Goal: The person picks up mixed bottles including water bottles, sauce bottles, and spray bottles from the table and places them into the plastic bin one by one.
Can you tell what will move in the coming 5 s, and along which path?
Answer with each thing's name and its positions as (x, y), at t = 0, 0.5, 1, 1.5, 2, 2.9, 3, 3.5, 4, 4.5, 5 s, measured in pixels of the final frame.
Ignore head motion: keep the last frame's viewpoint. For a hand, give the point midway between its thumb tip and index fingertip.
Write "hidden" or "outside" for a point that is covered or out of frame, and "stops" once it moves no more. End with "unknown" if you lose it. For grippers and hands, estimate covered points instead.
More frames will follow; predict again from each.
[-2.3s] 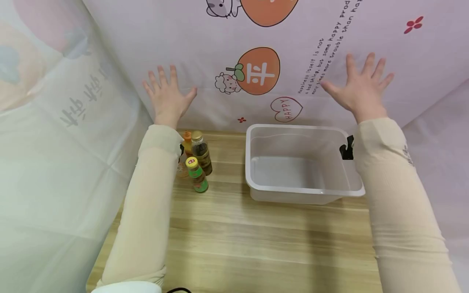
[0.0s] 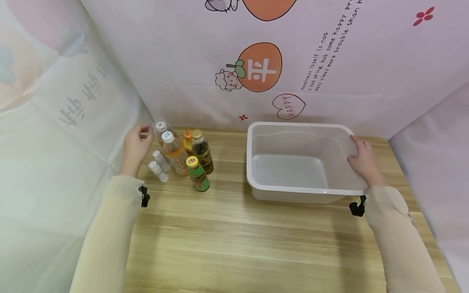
small clear bottle with white cap: (158, 172) (158, 172) (159, 171) (159, 171) (157, 171) (137, 152) (138, 150) (140, 138) (163, 122) (210, 126) (244, 132)
left hand: (154, 129) (152, 153) (158, 163) (159, 164) (154, 164) (133, 140) (134, 138) (136, 124) (162, 105) (214, 111) (253, 119)

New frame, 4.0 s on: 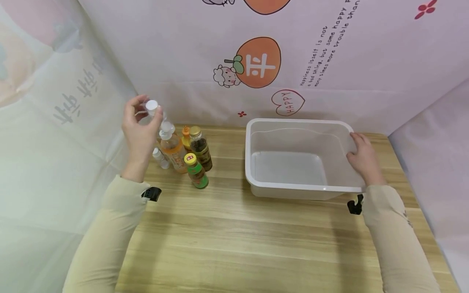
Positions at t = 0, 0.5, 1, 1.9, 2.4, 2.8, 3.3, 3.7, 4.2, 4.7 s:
small clear bottle with white cap: (160, 119) (207, 123) (242, 129) (267, 137) (268, 141) (270, 142) (272, 144) (275, 147) (273, 150) (272, 152)
left hand: (158, 102) (211, 108) (251, 116) (278, 126) (278, 131) (278, 132) (281, 136) (284, 138) (281, 141) (279, 144)

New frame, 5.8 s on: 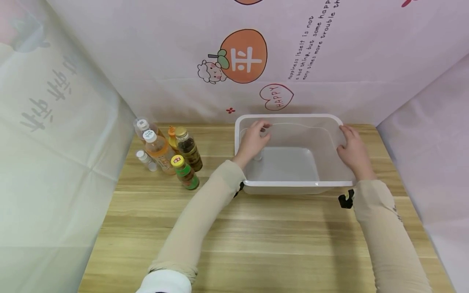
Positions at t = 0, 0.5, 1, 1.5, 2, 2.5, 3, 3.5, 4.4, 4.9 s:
left hand: (276, 129) (275, 130) (272, 121) (233, 105) (167, 93) (131, 112) (131, 136) (137, 147) (144, 152) (143, 154)

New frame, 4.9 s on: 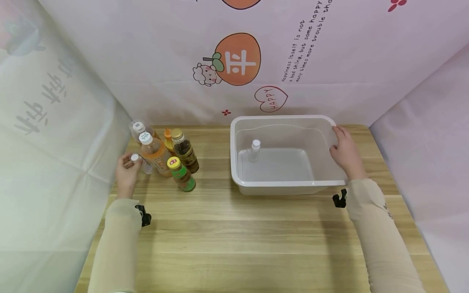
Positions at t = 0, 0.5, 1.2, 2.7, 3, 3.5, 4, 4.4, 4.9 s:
small clear bottle with white cap: (142, 164) (135, 166) (111, 159) (138, 112) (162, 111) (202, 116) (231, 124) (251, 120) (268, 126)
left hand: (139, 156) (128, 157) (103, 145) (130, 92) (157, 91) (199, 98) (235, 108) (261, 105) (278, 114)

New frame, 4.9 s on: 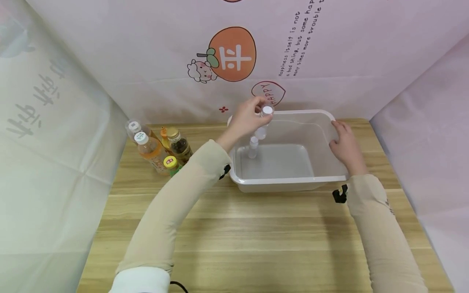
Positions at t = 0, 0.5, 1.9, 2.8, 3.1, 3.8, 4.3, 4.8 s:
small clear bottle with white cap: (264, 123) (269, 130) (270, 139) (269, 145) stops
left hand: (275, 110) (279, 119) (280, 132) (278, 138) (276, 139) (276, 137) (282, 130) (279, 116)

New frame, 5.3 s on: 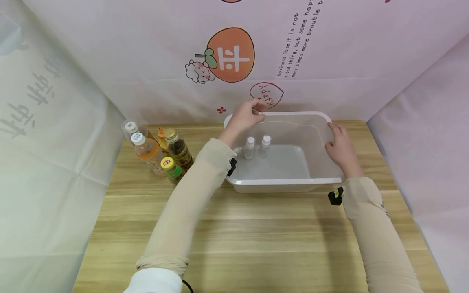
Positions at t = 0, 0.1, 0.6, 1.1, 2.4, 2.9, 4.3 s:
left hand: (271, 111) (270, 111) (271, 110) (260, 99) (188, 119) (176, 137) (177, 164)

